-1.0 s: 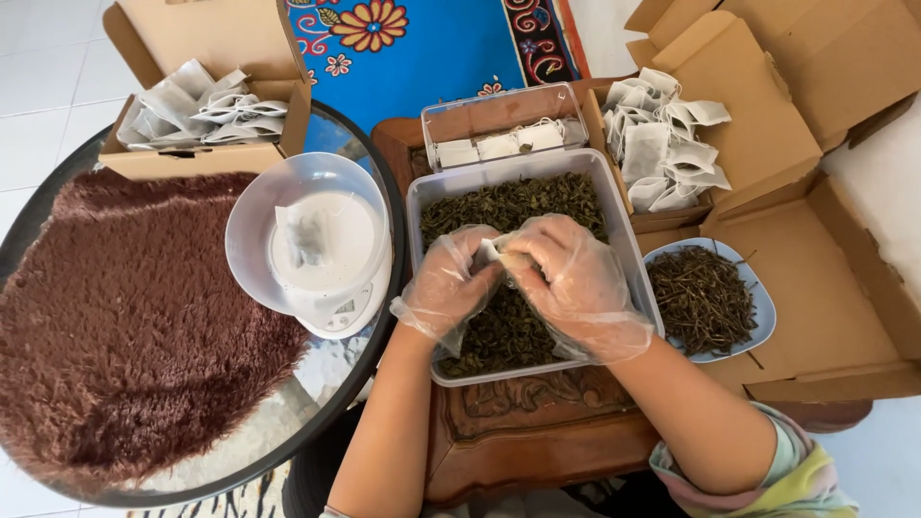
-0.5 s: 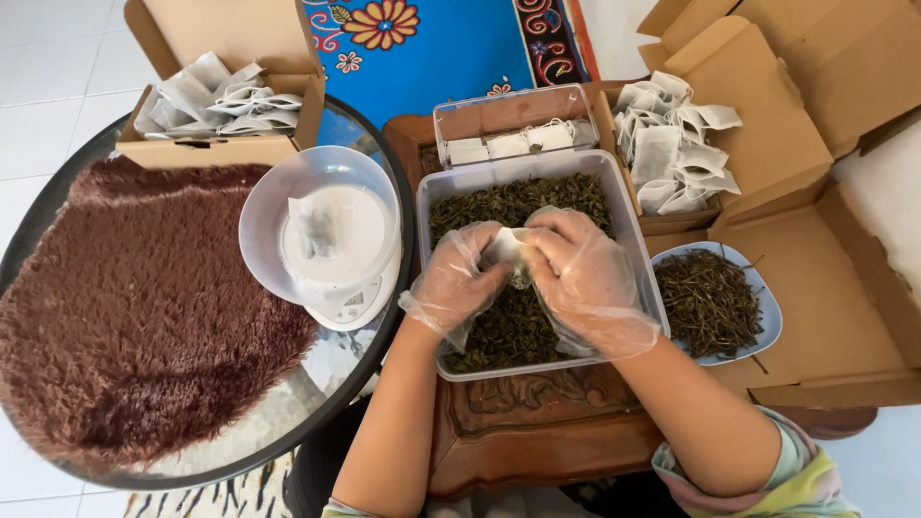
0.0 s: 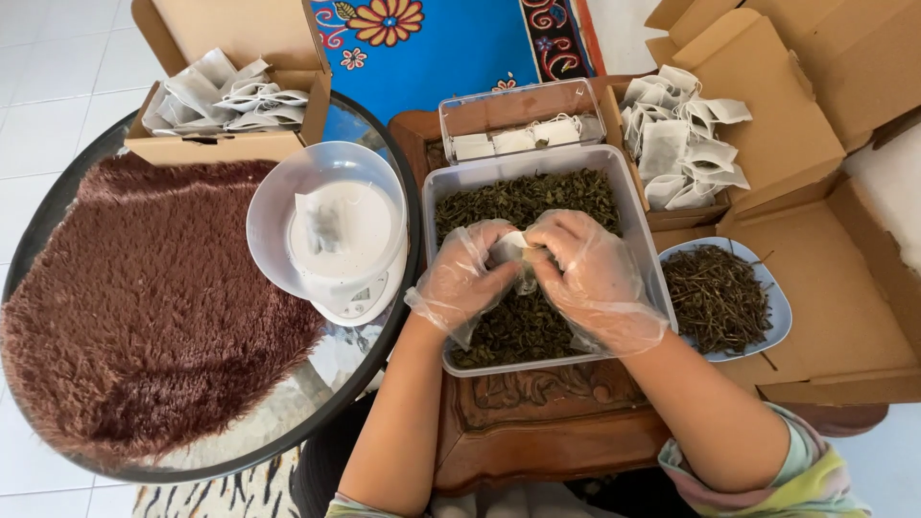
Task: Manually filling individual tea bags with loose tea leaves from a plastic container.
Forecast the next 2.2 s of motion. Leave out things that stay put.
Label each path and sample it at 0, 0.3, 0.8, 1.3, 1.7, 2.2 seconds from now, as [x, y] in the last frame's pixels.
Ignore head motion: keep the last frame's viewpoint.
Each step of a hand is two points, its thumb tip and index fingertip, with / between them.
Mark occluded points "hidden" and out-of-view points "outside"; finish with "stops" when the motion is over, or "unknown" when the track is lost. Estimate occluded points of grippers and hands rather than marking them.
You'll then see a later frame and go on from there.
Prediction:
white tea bag: [508, 249] [494, 229] [488, 238] [488, 242] [506, 258] [504, 253]
left hand: [520, 264]/[523, 242] [516, 240]/[515, 223] [497, 257]/[500, 219] [512, 245]/[508, 235] [521, 266]/[519, 256] [519, 263]/[518, 254]
right hand: [529, 247]/[529, 246] [529, 260]/[537, 252] [522, 320]/[507, 306] [530, 258]/[521, 245] [545, 245]/[543, 230] [538, 242]/[535, 230]

